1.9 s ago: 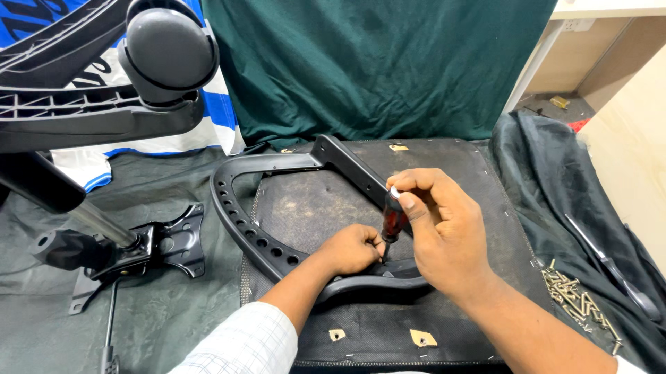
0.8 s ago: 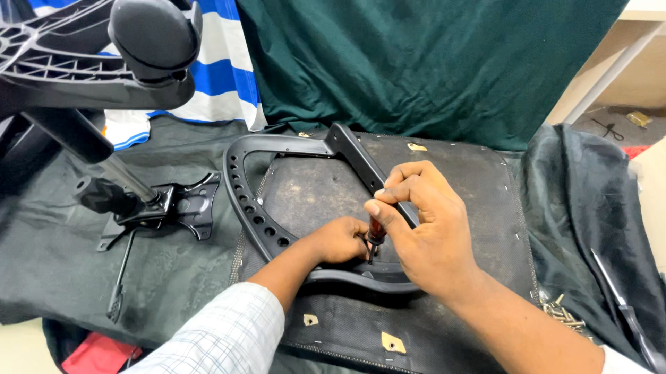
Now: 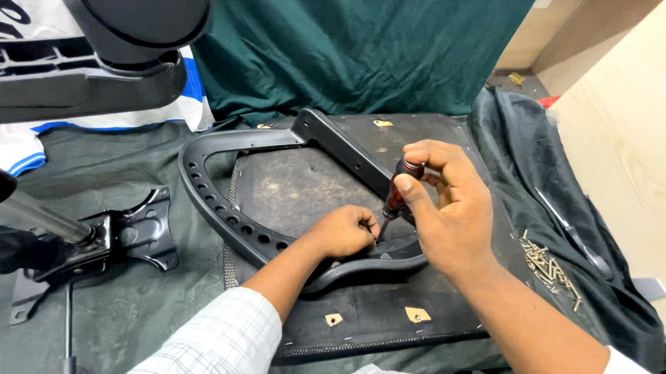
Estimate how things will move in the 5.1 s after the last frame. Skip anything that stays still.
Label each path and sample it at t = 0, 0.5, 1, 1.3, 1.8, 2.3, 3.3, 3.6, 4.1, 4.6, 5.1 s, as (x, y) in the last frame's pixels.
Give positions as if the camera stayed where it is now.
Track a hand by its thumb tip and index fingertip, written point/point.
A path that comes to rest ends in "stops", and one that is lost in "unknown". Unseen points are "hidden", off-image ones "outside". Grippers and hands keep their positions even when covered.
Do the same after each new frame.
left hand: (370, 240)/(373, 240) (381, 254)/(374, 248) (379, 254)/(373, 247) (379, 253)/(373, 246) (382, 252)/(378, 247) stops
right hand: (403, 179)/(411, 159) (396, 174)/(407, 157) (406, 168)/(414, 157) (419, 174)/(415, 159) (401, 176)/(402, 162) (414, 171)/(406, 158) (406, 175)/(404, 152) (402, 177)/(410, 152) (398, 190)/(406, 153) stops

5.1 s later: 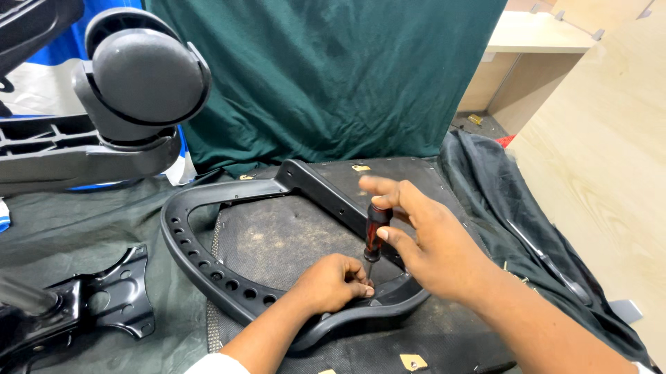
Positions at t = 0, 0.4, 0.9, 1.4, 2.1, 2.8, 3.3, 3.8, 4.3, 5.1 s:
right hand: (385, 237)/(383, 208) (384, 234)/(382, 203) (382, 234)/(385, 200) (395, 233)/(394, 201) (383, 234)/(375, 205) (373, 229)/(385, 203) (382, 227)/(387, 205) (377, 237)/(380, 212) (376, 239)/(376, 213) (376, 220)/(381, 213)

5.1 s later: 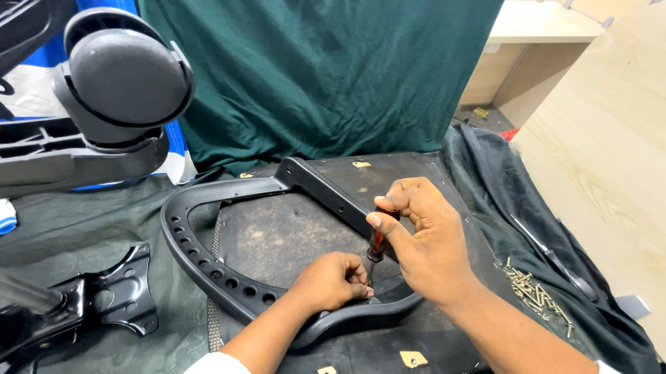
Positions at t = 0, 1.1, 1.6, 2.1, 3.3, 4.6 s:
red and black screwdriver: (377, 243) (377, 238) (377, 239) (384, 242) (363, 236) (360, 253)
right hand: (374, 216)/(380, 209) (384, 215)/(379, 203) (384, 222)/(389, 211) (390, 223)/(395, 211) (369, 204)/(359, 196) (351, 232)/(361, 225)

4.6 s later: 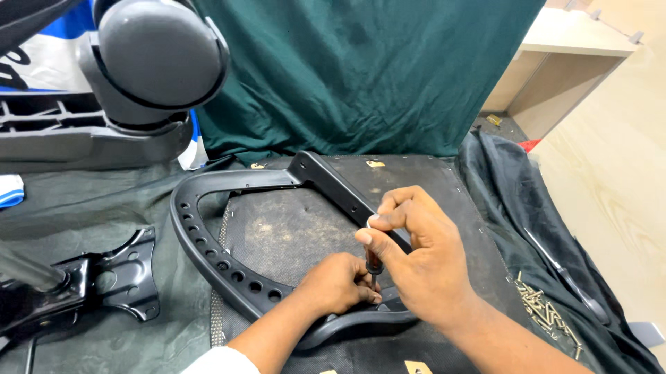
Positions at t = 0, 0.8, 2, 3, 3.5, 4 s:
left hand: (379, 300)/(366, 295) (379, 303)/(368, 291) (377, 300)/(372, 292) (364, 294)/(375, 289) (364, 288)/(373, 289) (362, 287)/(370, 289)
right hand: (365, 235)/(375, 229) (373, 245)/(387, 233) (394, 215)/(387, 206) (379, 225)/(389, 214) (387, 219)/(380, 210) (383, 224)/(389, 212)

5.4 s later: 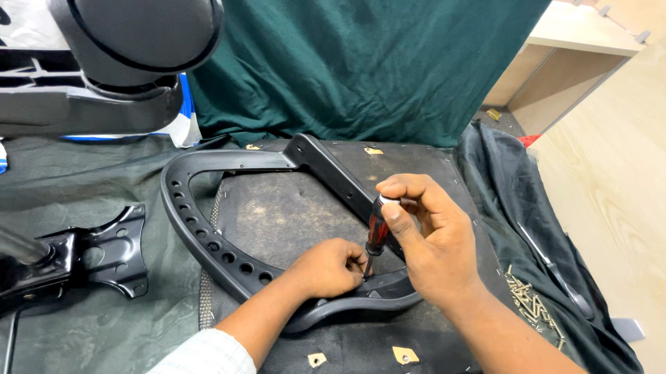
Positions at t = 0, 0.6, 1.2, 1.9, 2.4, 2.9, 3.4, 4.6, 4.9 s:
red and black screwdriver: (377, 234) (386, 229) (383, 225) (382, 229) (384, 228) (385, 229) (394, 224) (386, 224) (385, 229)
left hand: (356, 278)/(364, 277) (366, 284)/(367, 279) (373, 289)/(358, 280) (365, 287)/(359, 279) (367, 287)/(359, 279) (363, 283)/(357, 279) (366, 282)/(357, 277) stops
right hand: (387, 208)/(385, 193) (408, 199)/(398, 190) (386, 216)/(399, 194) (393, 210)/(396, 189) (398, 206)/(398, 193) (398, 212)/(397, 193) (404, 210)/(414, 187) (401, 199)/(394, 189) (389, 208)/(394, 196)

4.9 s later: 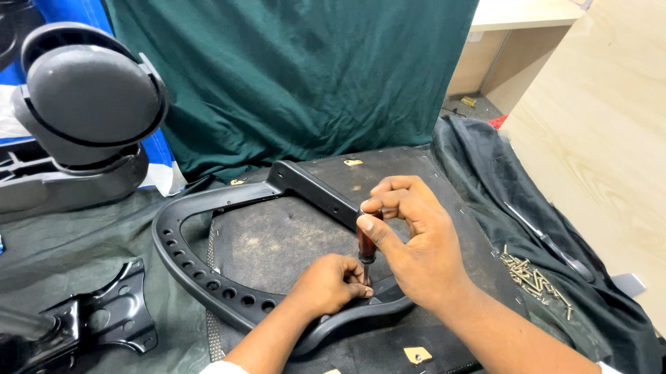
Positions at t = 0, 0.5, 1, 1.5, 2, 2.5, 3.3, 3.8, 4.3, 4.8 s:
right hand: (367, 224)/(369, 212) (372, 222)/(369, 209) (375, 221)/(362, 207) (365, 236)/(365, 215) (365, 235)/(373, 211) (378, 227)/(375, 209) (385, 219)/(372, 207) (366, 232)/(373, 208) (377, 220)/(375, 201) (393, 221)/(383, 207)

